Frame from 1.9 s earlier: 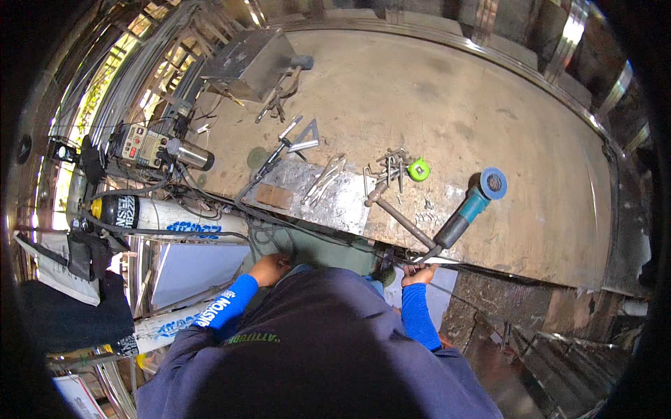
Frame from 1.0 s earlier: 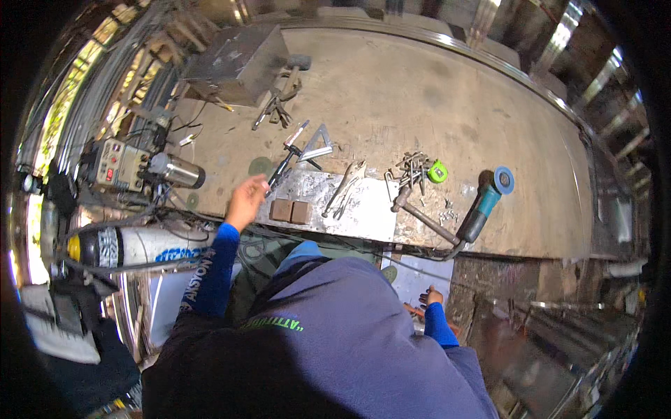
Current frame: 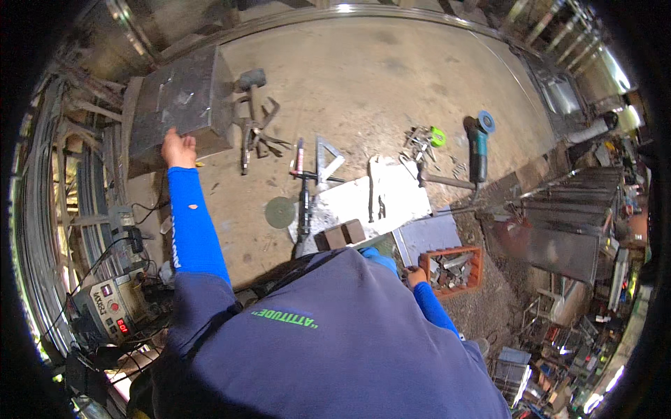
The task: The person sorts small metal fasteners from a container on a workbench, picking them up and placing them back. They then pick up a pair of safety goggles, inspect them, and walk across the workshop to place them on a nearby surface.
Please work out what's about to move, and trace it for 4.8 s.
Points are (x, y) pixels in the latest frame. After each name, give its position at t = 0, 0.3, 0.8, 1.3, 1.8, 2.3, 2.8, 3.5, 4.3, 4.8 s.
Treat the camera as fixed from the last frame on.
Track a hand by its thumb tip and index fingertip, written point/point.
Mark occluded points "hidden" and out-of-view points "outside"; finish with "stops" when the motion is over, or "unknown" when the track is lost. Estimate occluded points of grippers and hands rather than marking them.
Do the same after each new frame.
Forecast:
steel toolbox with hinged lid: (178, 110) (167, 95) (172, 79) (183, 84) (184, 79) (179, 69) (185, 68) (179, 85) (180, 109) (178, 106)
small thin metal tool: hidden hidden hidden hidden hidden hidden hidden (375, 176) (538, 144) (523, 128)
left hand: (171, 126)/(177, 132) (155, 93)/(160, 95) (147, 15)/(159, 21) outside outside/(174, 7) (146, 1)/(172, 1) (146, 1)/outside (126, 52)/(149, 64) (218, 156)/(206, 148) (173, 150)/(180, 109)
right hand: (400, 268)/(403, 270) (405, 267)/(407, 265) (350, 161)/(348, 156) (196, 78)/(196, 77) (199, 104)/(201, 101) (199, 108)/(201, 105) (185, 91)/(188, 81) (385, 189)/(383, 188) (513, 159)/(515, 152) (363, 219)/(360, 207)

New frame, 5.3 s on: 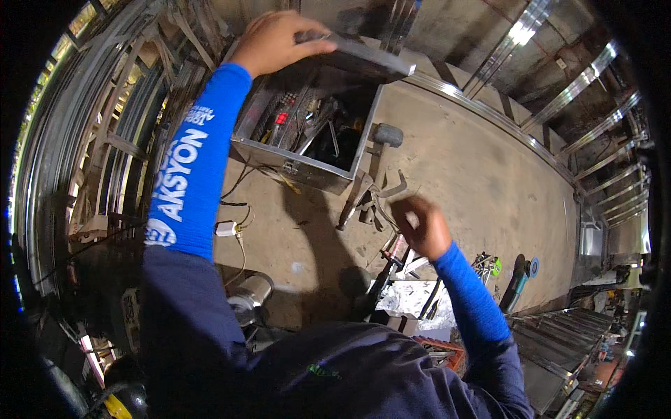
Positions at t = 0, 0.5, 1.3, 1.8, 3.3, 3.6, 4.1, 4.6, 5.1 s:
steel toolbox with hinged lid: (312, 94) (313, 92) (317, 85) (327, 79) (322, 130) stops
teal welding goggles: hidden (356, 137) (338, 112) (372, 127) (556, 327) (513, 353) (502, 354) stops
left hand: (323, 49)/(315, 32) (352, 15)/(335, 7) (354, 7)/outside (341, 19)/(332, 9) (535, 371)/(538, 308) (512, 354)/(510, 332) (499, 354)/(498, 329) stops
right hand: (397, 213)/(397, 209) (342, 127)/(345, 126) (351, 66)/(340, 61) (434, 111)/(432, 101) (547, 339)/(551, 345) (519, 361)/(521, 368) (510, 363)/(515, 368) (504, 362)/(511, 365) (501, 361)/(511, 363)

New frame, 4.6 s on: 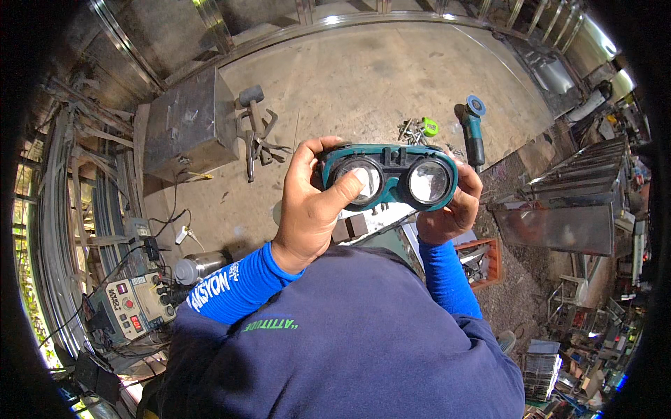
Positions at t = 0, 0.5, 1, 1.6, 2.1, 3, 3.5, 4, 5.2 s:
teal welding goggles: (390, 176) (387, 175) (388, 170) (387, 164) (385, 153) (388, 166) (424, 212) (445, 287) (461, 336)
left hand: (359, 174)/(344, 144) (354, 174)/(339, 140) (347, 174)/(339, 140) (344, 161)/(338, 138) (336, 151)/(332, 131) (347, 167)/(344, 143) (395, 199)/(398, 176) (413, 244)/(423, 218) (500, 241)/(507, 237)
right hand: (427, 186)/(445, 186) (421, 186)/(441, 183) (420, 179)/(438, 178) (418, 173)/(434, 178) (413, 173)/(430, 175) (419, 185)/(437, 168) (426, 238)/(462, 203) (437, 297)/(452, 295) (459, 340)/(450, 357)

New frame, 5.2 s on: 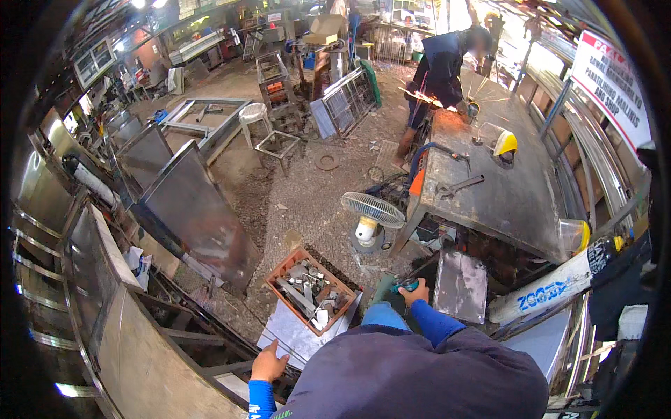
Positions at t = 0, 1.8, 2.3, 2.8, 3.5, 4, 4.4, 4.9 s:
teal welding goggles: (392, 287) hidden hidden hidden (409, 44) (427, 56) (424, 51) (430, 42)
left hand: (289, 357)/(275, 341) (259, 207)/(255, 214) (253, 168)/(249, 176) (306, 129)/(304, 134) (348, 98)/(346, 102) (367, 92)/(365, 95) (377, 90)/(375, 93) (378, 66)/(377, 68)
right hand: (398, 290)/(418, 280) (342, 16)/(333, 12) unknown

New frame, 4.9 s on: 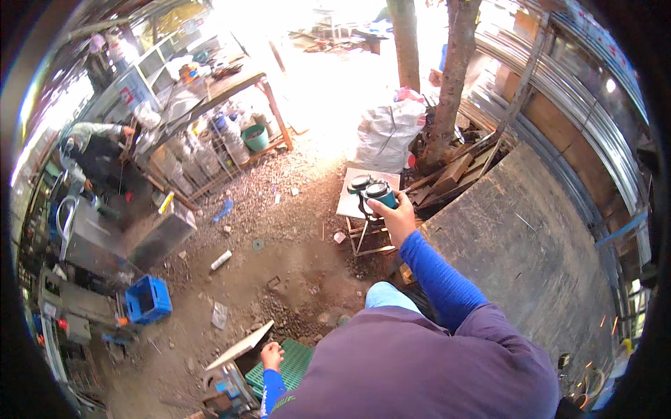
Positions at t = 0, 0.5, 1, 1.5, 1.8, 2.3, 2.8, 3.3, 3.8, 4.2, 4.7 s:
teal welding goggles: (372, 193) (364, 160) (392, 90) (400, 83) (392, 89) (391, 94) (391, 94) hidden hidden hidden hidden
left hand: (276, 343)/(277, 344) (307, 338)/(307, 340) (311, 292)/(311, 296) (322, 303)/(321, 307) (324, 308)/(322, 312) (345, 342)/(342, 346) (404, 358)/(401, 362) (410, 387)/(409, 393) (431, 409)/(425, 417) outside unknown
right hand: (372, 201)/(383, 192) (372, 142)/(374, 154) (396, 75)/(399, 82) (407, 71)/(406, 81) (405, 82)/(402, 99) (331, 265)/(331, 270) (350, 205)/(352, 202) (312, 335)/(307, 331) (337, 354)/(331, 350) (301, 328)/(301, 324) (331, 358)/(329, 353)

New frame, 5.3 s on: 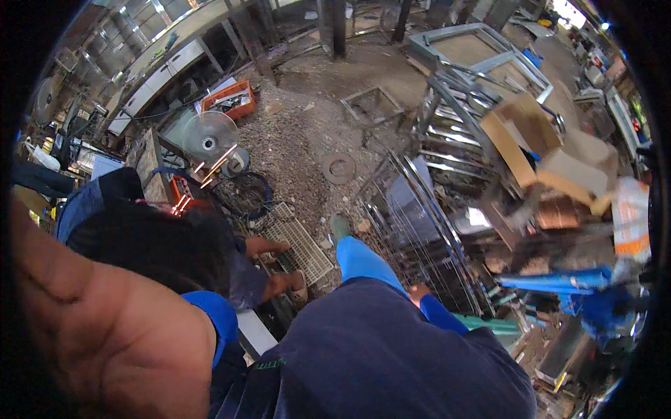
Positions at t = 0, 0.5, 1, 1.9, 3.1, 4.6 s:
right hand: (407, 291)/(410, 294) (373, 195)/(377, 196) (352, 137)/(358, 140) (258, 62)/(262, 63) (169, 93)/(171, 98) (157, 82)/(158, 84)

